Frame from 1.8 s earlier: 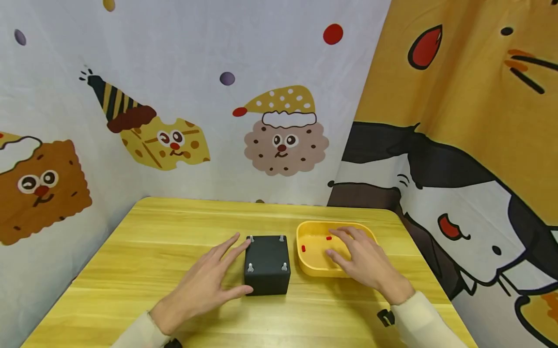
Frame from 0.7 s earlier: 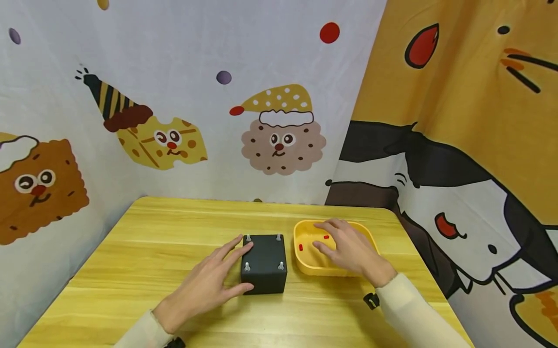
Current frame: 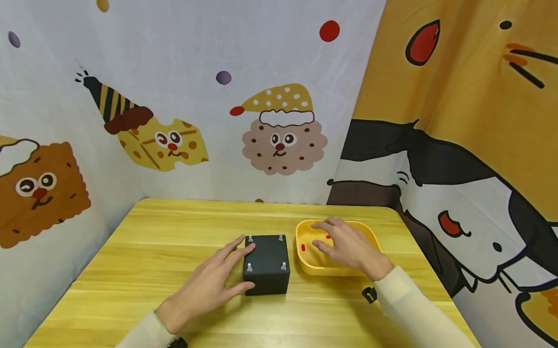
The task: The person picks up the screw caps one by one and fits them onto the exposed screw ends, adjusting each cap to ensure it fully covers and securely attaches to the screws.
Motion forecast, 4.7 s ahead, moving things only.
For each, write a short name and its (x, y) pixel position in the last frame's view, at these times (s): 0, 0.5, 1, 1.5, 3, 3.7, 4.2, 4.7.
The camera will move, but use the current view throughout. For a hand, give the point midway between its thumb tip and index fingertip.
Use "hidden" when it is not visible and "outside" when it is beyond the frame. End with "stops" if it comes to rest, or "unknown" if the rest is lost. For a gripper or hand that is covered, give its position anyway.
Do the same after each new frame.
right hand: (314, 237) (312, 235) (311, 236) (310, 239) (306, 246) (304, 249) (304, 251) (307, 247)

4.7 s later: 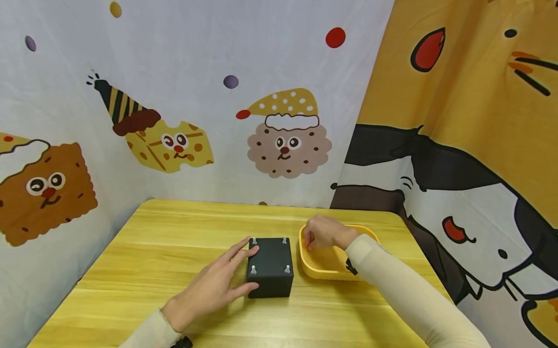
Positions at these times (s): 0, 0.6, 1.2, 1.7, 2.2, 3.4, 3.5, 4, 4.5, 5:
small red screw cap: (308, 247) (311, 240) (310, 235) (309, 234) (306, 235) (296, 238) (295, 238) (291, 236) (287, 236) (285, 236)
right hand: (311, 250) (311, 242) (311, 235) (310, 236) (306, 238) (297, 240) (296, 239) (293, 237) (289, 238) (287, 239)

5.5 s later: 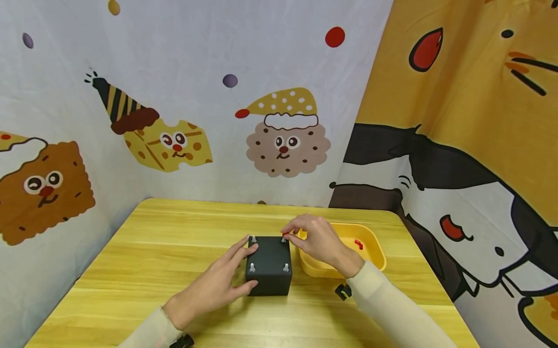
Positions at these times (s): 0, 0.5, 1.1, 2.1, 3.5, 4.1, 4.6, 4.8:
right hand: (285, 238) (285, 239) (285, 239) (284, 241) (286, 236) (304, 232) (318, 233) (322, 234)

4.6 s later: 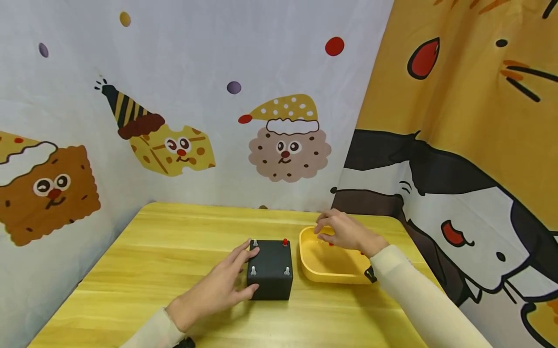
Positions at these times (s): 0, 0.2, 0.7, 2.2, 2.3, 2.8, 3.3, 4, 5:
small red screw cap: (331, 244) (331, 244) (331, 244) (332, 241) (332, 241) (330, 238) (328, 236) (322, 238) (317, 245)
right hand: (319, 236) (323, 238) (331, 242) (333, 245) (333, 245) (332, 242) (329, 240) (324, 243) (319, 249)

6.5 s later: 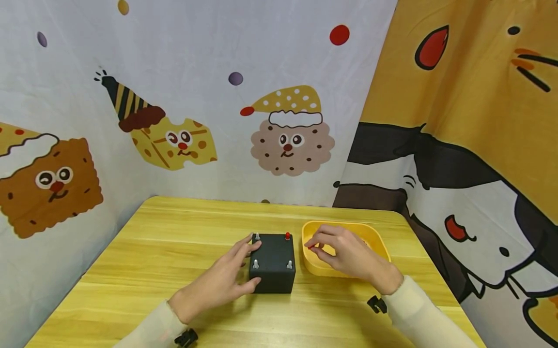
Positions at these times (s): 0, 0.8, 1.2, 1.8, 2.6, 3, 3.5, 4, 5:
small red screw cap: (309, 247) (303, 251) (301, 253) (297, 255) (292, 258) (289, 260) stops
right hand: (312, 252) (305, 256) (303, 258) (298, 260) (294, 262) stops

